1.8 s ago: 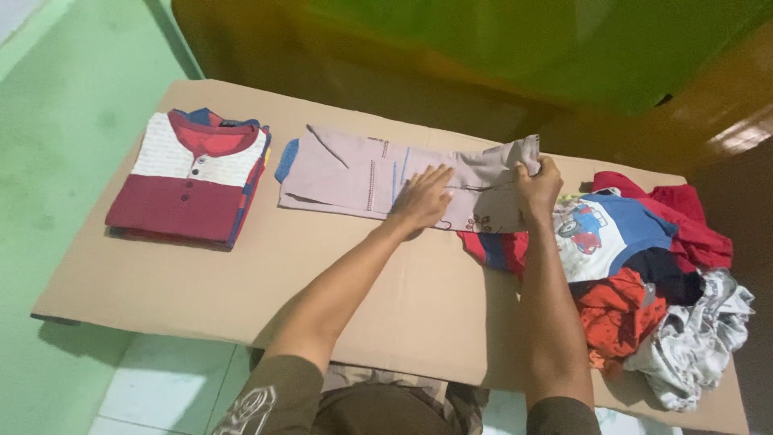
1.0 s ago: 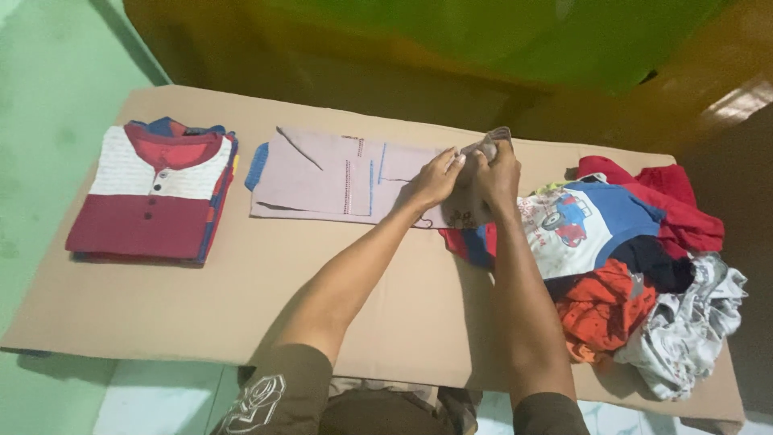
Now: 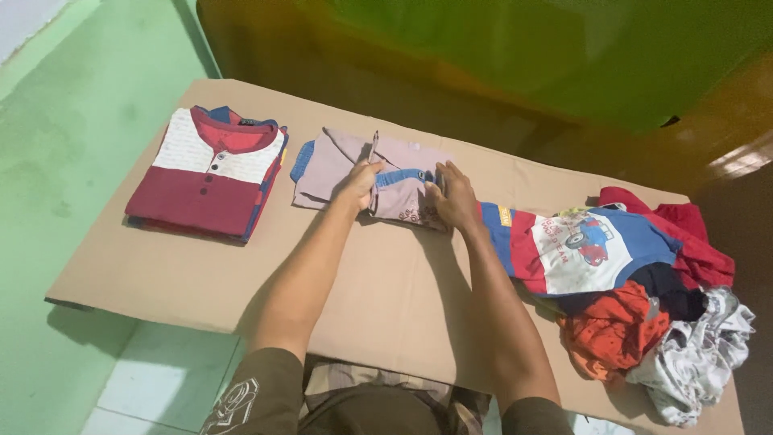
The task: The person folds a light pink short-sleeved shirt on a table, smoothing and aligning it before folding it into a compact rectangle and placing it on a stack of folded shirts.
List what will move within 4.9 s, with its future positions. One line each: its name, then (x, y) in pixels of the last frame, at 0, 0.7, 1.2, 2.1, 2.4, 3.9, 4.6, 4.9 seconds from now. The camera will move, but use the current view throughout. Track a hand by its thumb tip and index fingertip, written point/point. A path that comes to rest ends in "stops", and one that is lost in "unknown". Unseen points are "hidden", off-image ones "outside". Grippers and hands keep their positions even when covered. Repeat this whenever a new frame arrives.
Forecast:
light pink shirt with blue collar: (384, 181) (360, 177) stops
left hand: (389, 163)/(387, 157) (328, 155)/(323, 147) (323, 160)/(322, 151) (380, 180)/(363, 158) (377, 181)/(363, 161) (314, 155)/(319, 152) (374, 184)/(362, 161) (362, 178)/(345, 156)
right hand: (428, 185)/(438, 163) (374, 201)/(384, 176) (374, 197)/(384, 173) (410, 146)/(414, 144) (415, 149)/(426, 143) (380, 185)/(389, 168) (377, 191)/(386, 166) (371, 192)/(388, 166)

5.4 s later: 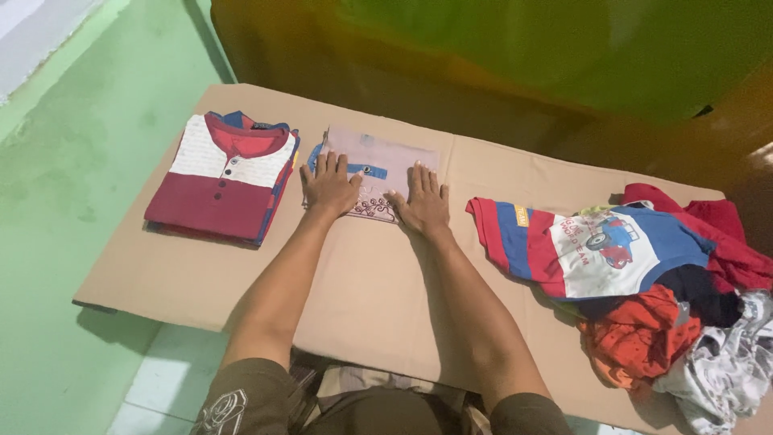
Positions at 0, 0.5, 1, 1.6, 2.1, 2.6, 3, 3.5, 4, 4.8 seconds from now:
light pink shirt with blue collar: (374, 176) (371, 180) (372, 180) (374, 183) (372, 176) (375, 176) (375, 177) (381, 179) (389, 200) (391, 208)
left hand: (358, 174)/(344, 157) (381, 162)/(377, 144) (374, 147)/(351, 133) (365, 143)/(338, 133) (333, 162)/(315, 145) (327, 172)/(310, 162) (329, 170)/(314, 162) (321, 163)/(320, 153) (335, 176)/(315, 159) (337, 179)/(319, 167)
right hand: (390, 190)/(414, 164) (384, 166)/(389, 153) (399, 157)/(416, 151) (407, 158)/(432, 152) (432, 160)/(442, 152) (423, 170)/(438, 169) (425, 166)/(432, 167) (423, 178)/(431, 159) (437, 168)/(429, 185) (427, 201)/(433, 206)

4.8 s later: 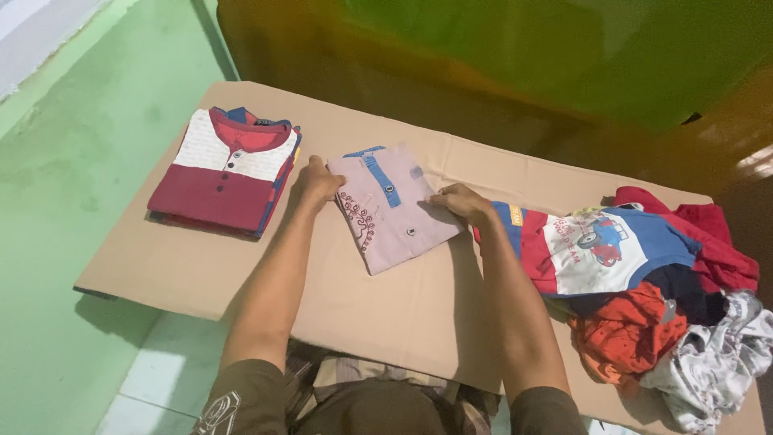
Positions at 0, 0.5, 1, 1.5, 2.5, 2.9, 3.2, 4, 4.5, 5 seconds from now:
light pink shirt with blue collar: (393, 208) (391, 203) (376, 208) (383, 188) (385, 214) (384, 209) (384, 207) (285, 167) (241, 160) (228, 165)
left hand: (339, 179)/(322, 166) (377, 165)/(377, 180) (372, 173)/(363, 174) (373, 162)/(383, 163) (357, 178)/(366, 180) (356, 176)/(356, 168) (357, 163)/(369, 164) (258, 113)/(262, 115) (212, 96)/(211, 95) (204, 157)/(188, 137)
right hand: (428, 202)/(434, 207) (416, 194)/(404, 173) (378, 188)/(375, 188) (404, 173)/(390, 180) (413, 204)/(414, 175) (414, 190)/(415, 168) (414, 174)/(413, 165) (317, 178)/(317, 143) (271, 175)/(274, 143) (257, 196)/(268, 166)

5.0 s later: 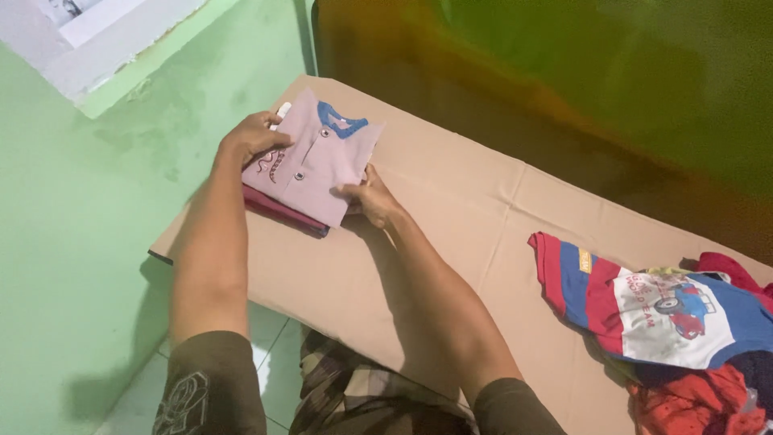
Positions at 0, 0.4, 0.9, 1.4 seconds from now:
left hand: (294, 145)/(283, 125) (259, 148)/(260, 132) (269, 141)/(269, 117) (322, 130)/(312, 113)
right hand: (334, 188)/(347, 162) (321, 191)/(353, 158) (349, 169)/(354, 141) (346, 170)/(373, 140)

